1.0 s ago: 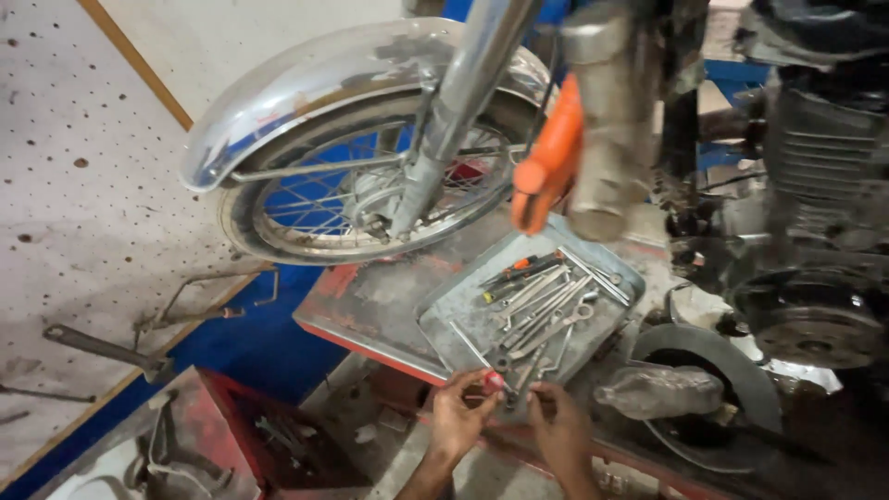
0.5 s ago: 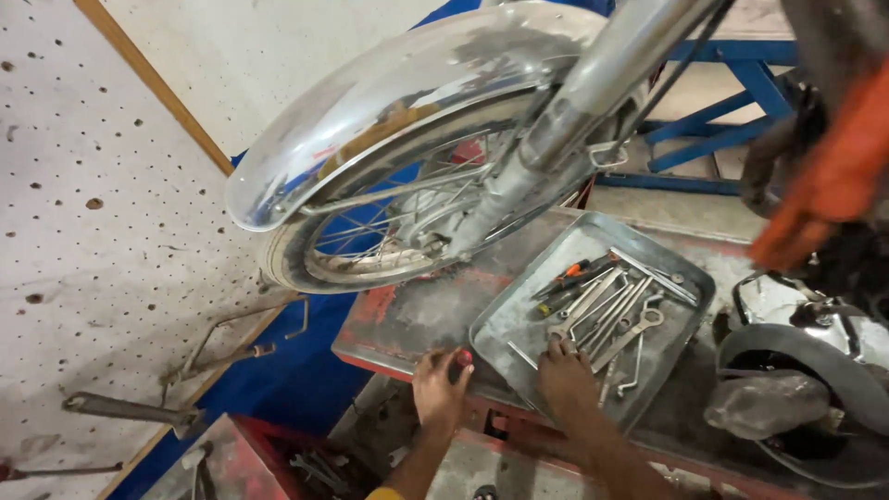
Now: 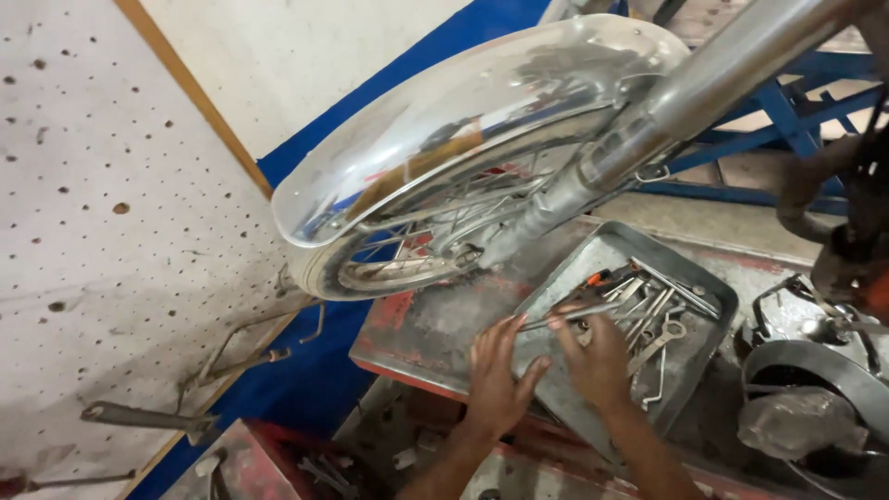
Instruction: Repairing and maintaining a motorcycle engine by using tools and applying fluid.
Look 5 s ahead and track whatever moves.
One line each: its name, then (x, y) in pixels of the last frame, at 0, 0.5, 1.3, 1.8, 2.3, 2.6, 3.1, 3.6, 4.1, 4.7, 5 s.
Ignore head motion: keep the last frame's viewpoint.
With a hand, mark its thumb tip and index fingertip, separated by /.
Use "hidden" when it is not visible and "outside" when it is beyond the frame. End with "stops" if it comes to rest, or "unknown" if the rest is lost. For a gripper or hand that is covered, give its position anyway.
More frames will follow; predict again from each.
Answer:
red bottle cap: hidden hidden (471, 364) (474, 362) (467, 366) (503, 365) (551, 380) (576, 396) (787, 449) outside outside
T-handle socket wrench: (572, 317) (516, 375) (514, 389) (519, 383) (584, 347) (597, 334) (600, 352) stops
clear plastic bottle: (802, 422) (802, 422) (802, 422) (802, 422) (802, 422) (802, 422) (802, 422) (802, 422) (802, 422) (844, 430) (875, 439)
left hand: (539, 355)/(525, 319) (489, 364)/(465, 330) (487, 364)/(477, 354) (489, 366)/(476, 354) (480, 368)/(471, 352) (501, 367)/(503, 356) (538, 386)/(557, 361) (564, 398)/(580, 374) (704, 446)/(680, 398) outside outside
right hand: (554, 319)/(553, 314) (546, 432)/(545, 448) (540, 435)/(545, 429) (540, 433)/(549, 441) (585, 398)/(581, 413) (599, 377)/(604, 367) (551, 398)/(556, 363) (577, 411)/(583, 379) (778, 460)/(803, 443) outside outside

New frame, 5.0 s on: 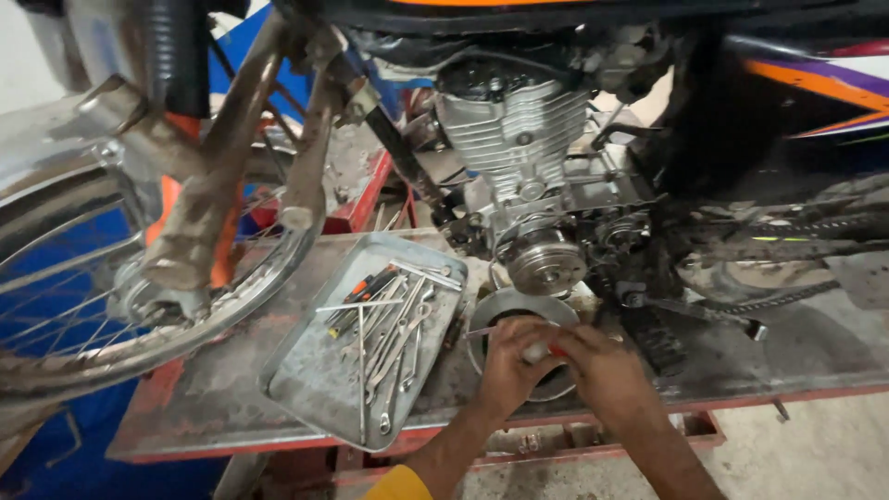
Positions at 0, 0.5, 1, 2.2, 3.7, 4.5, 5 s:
red bottle cap: (558, 349) (574, 353) (573, 355) (586, 403) (640, 450) (723, 327) (735, 329)
clear plastic bottle: (535, 350) (550, 346) (551, 349) (543, 357) (597, 372) (699, 347) (708, 339)
left hand: (566, 354)/(560, 333) (580, 360)/(575, 344) (571, 367)/(570, 346) (587, 399)/(588, 382) (652, 435)/(647, 414) (553, 394)/(550, 383) (456, 368)/(457, 324)
right hand: (577, 367)/(549, 337) (563, 368)/(599, 335) (569, 367)/(587, 351) (578, 412)/(605, 407) (647, 394)/(628, 394) (680, 375)/(709, 362) (579, 393)/(588, 394)

